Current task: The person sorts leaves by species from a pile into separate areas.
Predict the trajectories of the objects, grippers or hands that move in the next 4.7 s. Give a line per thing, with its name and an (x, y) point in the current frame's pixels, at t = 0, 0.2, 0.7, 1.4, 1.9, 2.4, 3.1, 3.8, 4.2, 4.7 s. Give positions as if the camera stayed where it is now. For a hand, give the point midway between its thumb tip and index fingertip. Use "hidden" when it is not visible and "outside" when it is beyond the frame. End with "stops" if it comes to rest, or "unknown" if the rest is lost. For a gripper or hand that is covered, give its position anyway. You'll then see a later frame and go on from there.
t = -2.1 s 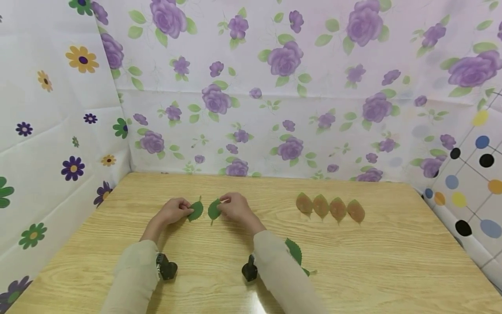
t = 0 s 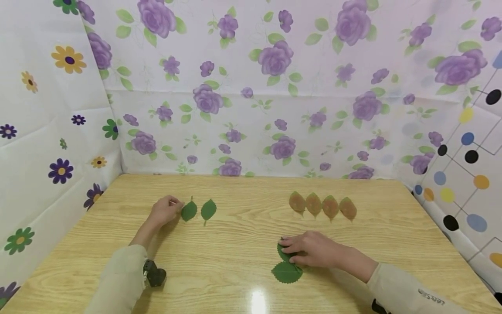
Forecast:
broad serrated green leaf: (287, 273) (287, 273) (287, 273) (287, 273) (285, 274) (276, 276) (265, 245) (234, 205) (229, 204) (226, 206)
left hand: (181, 202) (185, 198) (250, 235) (284, 268) (277, 272) (271, 269) (257, 237) (228, 203) (223, 202) (220, 204)

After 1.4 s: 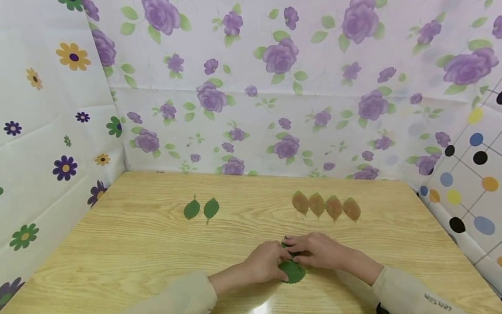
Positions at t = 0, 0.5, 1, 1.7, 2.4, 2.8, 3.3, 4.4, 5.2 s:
broad serrated green leaf: (292, 272) (289, 275) (280, 278) (269, 246) (238, 204) (233, 204) (229, 205) stops
oval green leaf: (288, 251) (288, 251) (288, 251) (288, 251) (288, 251) (288, 251) (291, 251) (293, 243) (275, 223)
left hand: (287, 268) (280, 273) (274, 269) (260, 237) (231, 202) (226, 201) (223, 202) stops
right hand: (285, 253) (285, 252) (286, 252) (286, 252) (286, 252) (286, 252) (286, 249) (287, 237) (271, 213)

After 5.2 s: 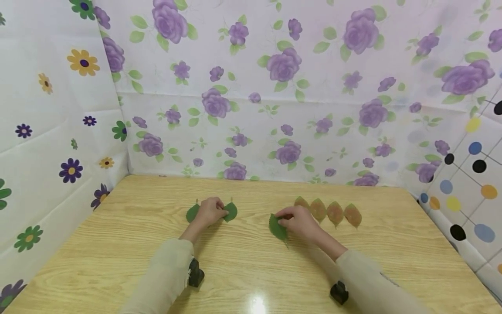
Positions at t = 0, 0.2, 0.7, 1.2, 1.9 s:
oval green leaf: (278, 228) (269, 220) (257, 211) (247, 210) (245, 211)
right hand: (273, 218) (267, 212) (256, 204) (248, 205) (245, 207)

